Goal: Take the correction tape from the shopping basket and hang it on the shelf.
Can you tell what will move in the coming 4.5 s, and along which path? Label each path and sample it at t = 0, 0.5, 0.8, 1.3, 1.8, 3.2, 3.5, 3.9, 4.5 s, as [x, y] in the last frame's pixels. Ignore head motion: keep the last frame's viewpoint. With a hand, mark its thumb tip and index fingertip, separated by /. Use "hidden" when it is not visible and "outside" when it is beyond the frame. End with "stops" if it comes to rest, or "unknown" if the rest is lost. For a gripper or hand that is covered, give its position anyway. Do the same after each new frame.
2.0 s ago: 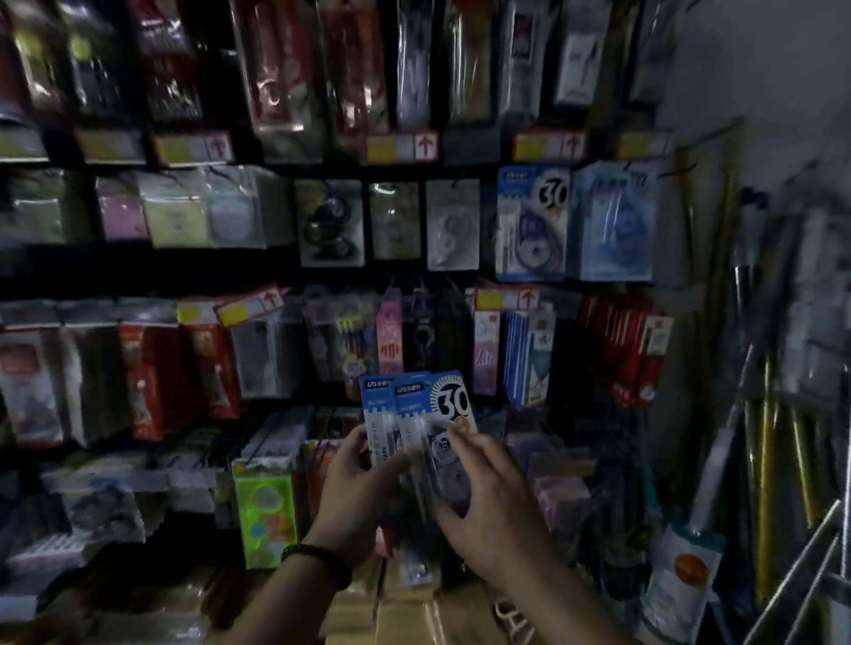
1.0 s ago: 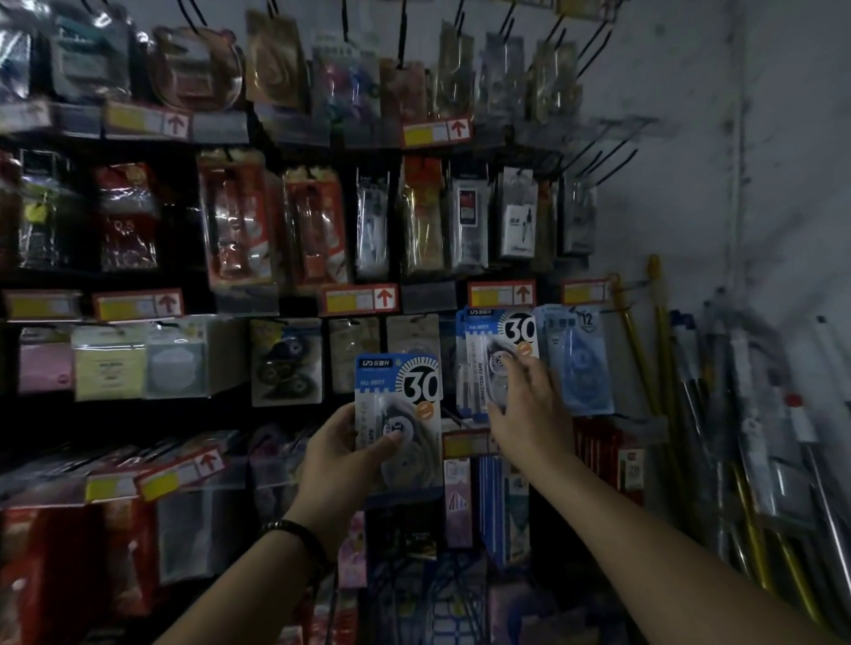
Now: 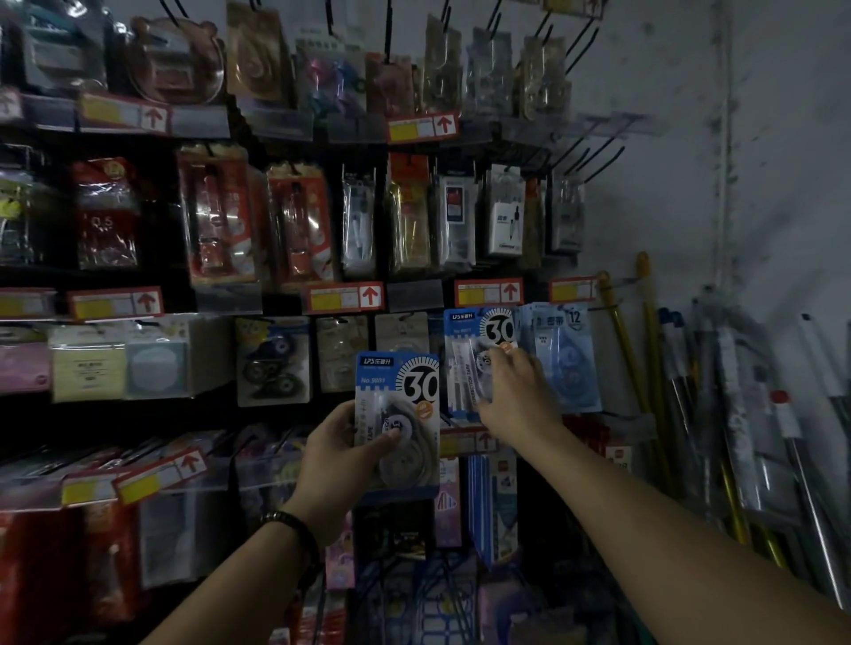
blue 30 correction tape pack: [481, 363] [493, 347] [493, 347] hidden hidden hidden hidden hidden hidden
blue 30 correction tape pack: [398, 426] [428, 404] [480, 390] [488, 361] [481, 362] hidden hidden hidden hidden
left hand: [397, 429]/[390, 403] [420, 405]/[420, 385] [437, 420]/[429, 394] [424, 488]/[432, 482] [418, 515]/[424, 509] outside outside outside outside
right hand: [478, 401]/[490, 353] [424, 450]/[436, 377] [459, 420]/[478, 359] [471, 385]/[489, 336] [478, 397]/[481, 363] outside outside outside outside

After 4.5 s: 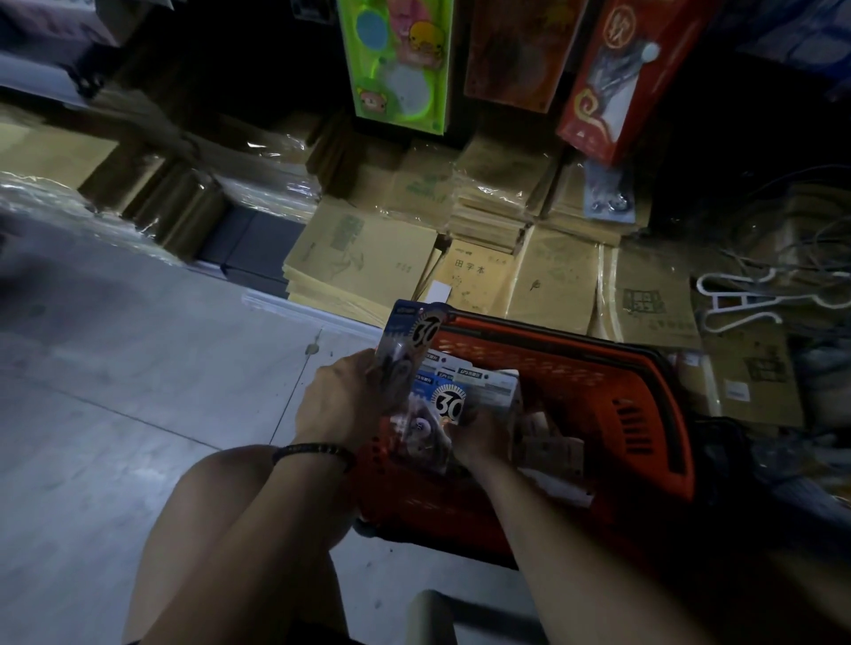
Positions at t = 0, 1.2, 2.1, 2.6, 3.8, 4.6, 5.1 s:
blue 30 correction tape pack: [431, 420] [802, 480] hidden hidden hidden hidden hidden
blue 30 correction tape pack: [402, 356] [537, 313] hidden hidden hidden hidden hidden
left hand: [381, 367]/[381, 372] [587, 406]/[586, 355] unknown
right hand: [443, 423]/[446, 425] [819, 383]/[799, 386] unknown

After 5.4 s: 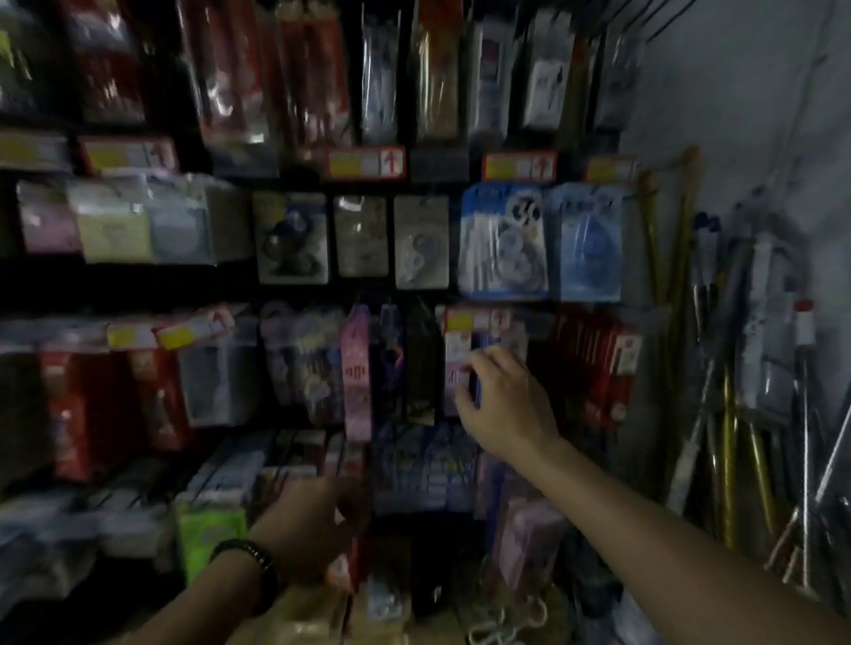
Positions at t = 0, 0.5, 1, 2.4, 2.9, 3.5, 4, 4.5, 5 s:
blue 30 correction tape pack: hidden hidden hidden outside outside outside [427, 471] [512, 246] [526, 194]
blue 30 correction tape pack: hidden hidden hidden outside outside [301, 624] [358, 438] [400, 316] [419, 280]
left hand: [361, 514]/[363, 513] outside outside outside outside outside/[344, 630] [380, 475]/[380, 450] [398, 345]/[402, 319] [418, 305]/[416, 282]
right hand: [457, 385]/[465, 372] outside outside outside outside outside/[354, 624] [415, 510]/[427, 424] [487, 342]/[501, 277] [502, 278]/[507, 217]

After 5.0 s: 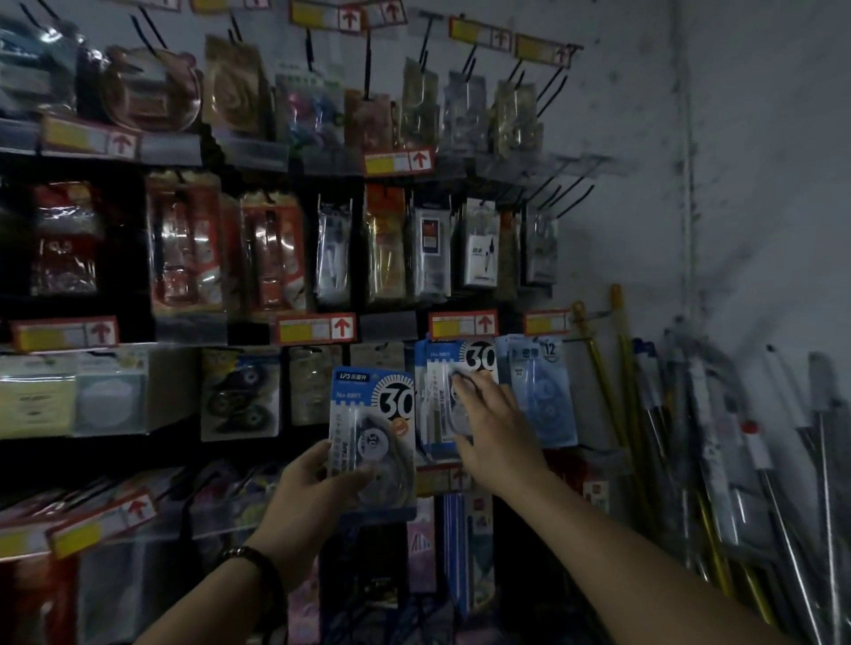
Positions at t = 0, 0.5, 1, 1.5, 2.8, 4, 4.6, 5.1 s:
blue 30 correction tape pack: [460, 396] [458, 395] [465, 373] [465, 373] hidden hidden hidden hidden
blue 30 correction tape pack: [371, 443] [372, 448] [385, 439] [450, 419] [455, 392] hidden hidden hidden
left hand: [369, 472]/[368, 444] [368, 475]/[370, 451] [390, 468]/[388, 443] [419, 466]/[414, 450] [361, 558]/[365, 547] outside outside outside
right hand: [458, 432]/[457, 370] [465, 435]/[452, 372] [433, 450]/[438, 400] [444, 466]/[461, 395] [453, 448]/[464, 391] outside outside outside

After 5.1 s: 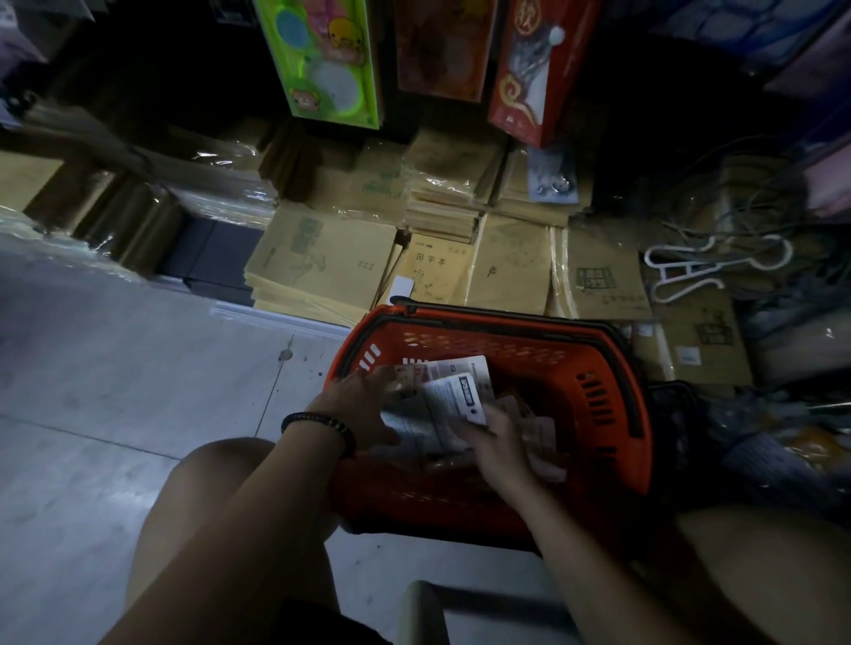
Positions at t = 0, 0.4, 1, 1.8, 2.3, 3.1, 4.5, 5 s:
blue 30 correction tape pack: [432, 416] [398, 363] [394, 342] [426, 350] [516, 86] hidden hidden hidden
beige correction tape pack: hidden [441, 424] [453, 416] [469, 369] [678, 281] hidden hidden hidden
left hand: [400, 434]/[398, 373] [388, 379]/[369, 357] [388, 372]/[369, 351] [417, 347]/[450, 353] unknown
right hand: [449, 416]/[445, 407] [476, 417]/[479, 411] [486, 396]/[486, 403] [488, 388]/[462, 332] [675, 370]/[666, 220] unknown

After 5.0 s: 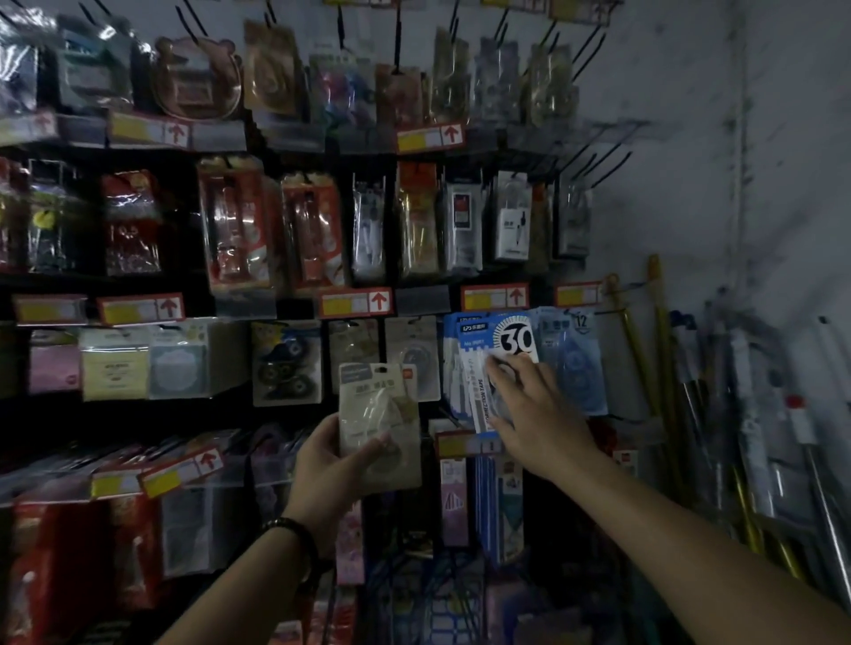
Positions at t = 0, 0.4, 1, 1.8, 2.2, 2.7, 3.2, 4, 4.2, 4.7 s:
beige correction tape pack: [379, 426] [379, 424] [376, 423] [338, 421] [329, 405] [336, 366] [325, 358] [329, 367] [338, 368] [334, 374]
left hand: [388, 440]/[374, 415] [384, 438]/[376, 414] [381, 436]/[373, 413] [337, 424]/[337, 410] [323, 429]/[317, 407] [308, 449]/[303, 434] [305, 459]/[302, 446] [301, 469]/[300, 455] [303, 472]/[303, 457] outside
right hand: [489, 413]/[491, 350] [480, 411]/[486, 352] [481, 395]/[482, 340] [348, 469]/[358, 389] [330, 458]/[332, 374] [345, 415]/[344, 345] [325, 396]/[340, 330] [330, 404]/[335, 337] [346, 407]/[338, 346] [344, 550]/[350, 511]

